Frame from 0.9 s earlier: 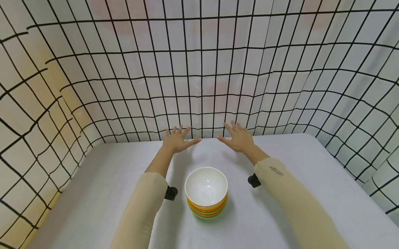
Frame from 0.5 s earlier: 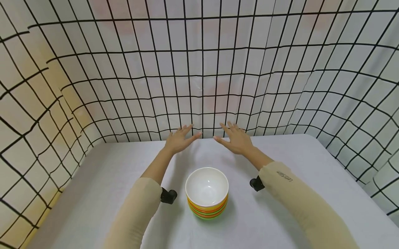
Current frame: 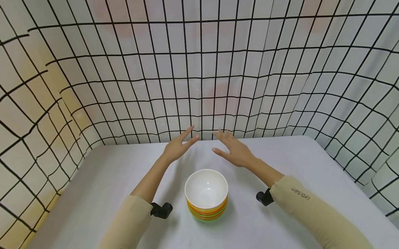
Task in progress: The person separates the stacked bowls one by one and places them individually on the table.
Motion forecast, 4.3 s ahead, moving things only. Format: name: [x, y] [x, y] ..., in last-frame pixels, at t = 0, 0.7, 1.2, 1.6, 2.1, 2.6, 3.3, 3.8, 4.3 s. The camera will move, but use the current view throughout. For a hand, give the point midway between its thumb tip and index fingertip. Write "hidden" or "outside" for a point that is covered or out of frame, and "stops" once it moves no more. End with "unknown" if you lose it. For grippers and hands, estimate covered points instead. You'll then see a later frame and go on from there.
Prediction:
left hand: [199, 130] [202, 139] [203, 152] [200, 166] [199, 177] [200, 182] [201, 186] stops
right hand: [217, 140] [217, 146] [217, 152] [215, 159] [214, 165] [212, 179] [212, 182] [214, 186] [214, 186]

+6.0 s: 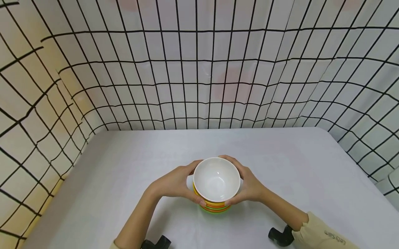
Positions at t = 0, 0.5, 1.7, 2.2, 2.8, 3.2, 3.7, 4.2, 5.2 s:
white bowl: [216, 180] [219, 175] [241, 149] [236, 148] [227, 148] stops
right hand: [223, 178] [227, 174] [247, 149] [243, 147] [234, 148] [233, 148] [233, 149] [234, 152] [246, 146]

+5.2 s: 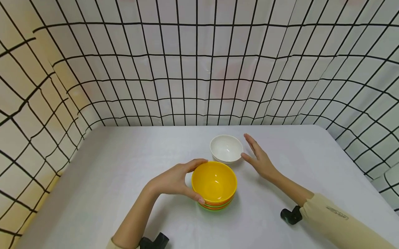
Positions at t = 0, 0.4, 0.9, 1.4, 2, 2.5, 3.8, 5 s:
right hand: [245, 144] [242, 151] [230, 172] [221, 180] [220, 180] [221, 180] [221, 179] [226, 176]

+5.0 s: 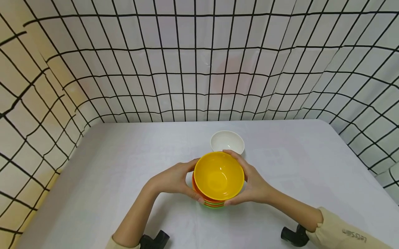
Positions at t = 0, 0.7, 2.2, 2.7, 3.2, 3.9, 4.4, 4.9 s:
yellow bowl: [219, 176] [229, 168] [256, 155] [264, 147] [273, 139] [270, 138] [265, 142] [264, 143]
right hand: [226, 174] [236, 167] [262, 156] [270, 148] [278, 140] [276, 138] [272, 141] [271, 142]

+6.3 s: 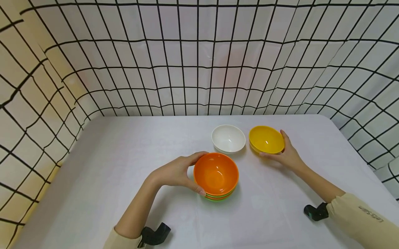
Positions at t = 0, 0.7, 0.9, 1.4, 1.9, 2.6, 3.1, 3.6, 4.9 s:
right hand: [275, 141] [276, 131] [267, 134] [252, 141] [226, 156] [221, 169] [221, 171] stops

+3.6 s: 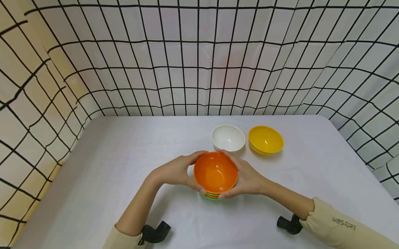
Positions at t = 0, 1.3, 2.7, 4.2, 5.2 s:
orange bowl: [216, 172] [216, 171] [224, 162] [236, 147] [268, 138]
right hand: [220, 171] [222, 171] [229, 161] [242, 146] [272, 139]

